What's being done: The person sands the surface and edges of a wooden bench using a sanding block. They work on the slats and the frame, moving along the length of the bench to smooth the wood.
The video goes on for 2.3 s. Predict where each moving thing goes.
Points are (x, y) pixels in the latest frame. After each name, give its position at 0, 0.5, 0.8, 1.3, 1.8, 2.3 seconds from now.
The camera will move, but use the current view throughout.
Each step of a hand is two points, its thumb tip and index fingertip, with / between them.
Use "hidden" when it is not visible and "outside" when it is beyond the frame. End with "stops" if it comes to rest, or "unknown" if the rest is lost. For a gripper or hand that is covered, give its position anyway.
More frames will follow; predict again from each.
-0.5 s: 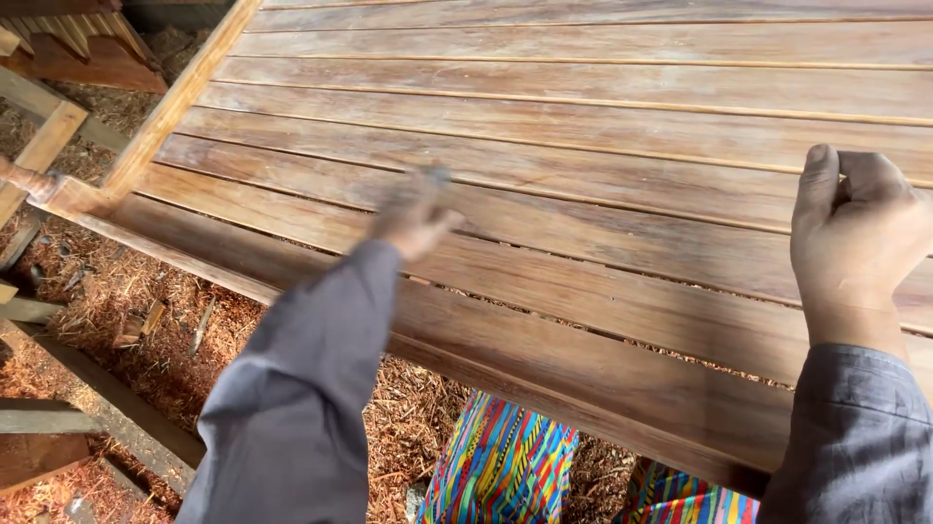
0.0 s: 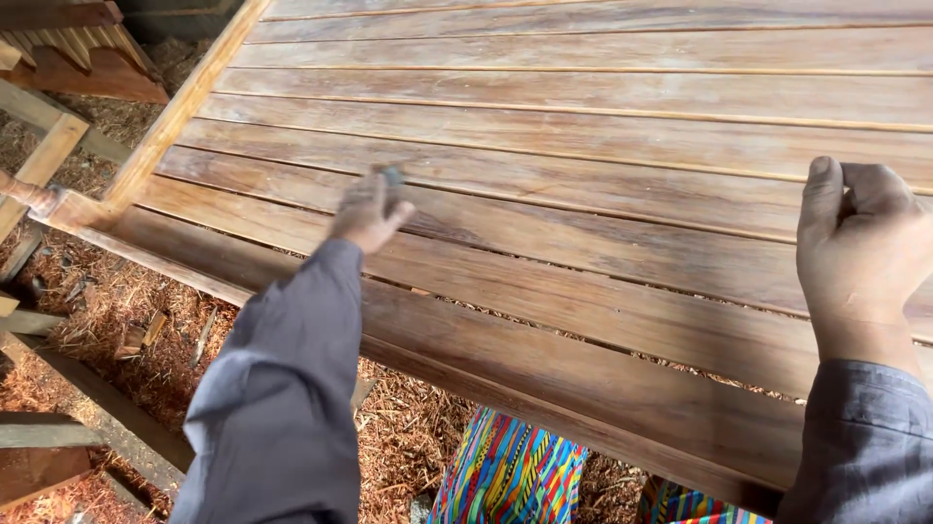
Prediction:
small blue-green sanding block: (389, 178) (441, 159) (457, 154) (490, 156) (539, 147) (632, 120)
left hand: (415, 201)/(399, 181) (455, 183)/(446, 209) (473, 173)/(455, 184) (512, 191)/(501, 160) (563, 184)/(534, 137) (661, 170)/(640, 110)
right hand: (828, 158)/(829, 202) (840, 159)/(832, 194) (817, 161)/(821, 200) (816, 164)/(827, 193) (800, 164)/(812, 198) (800, 171)/(808, 203)

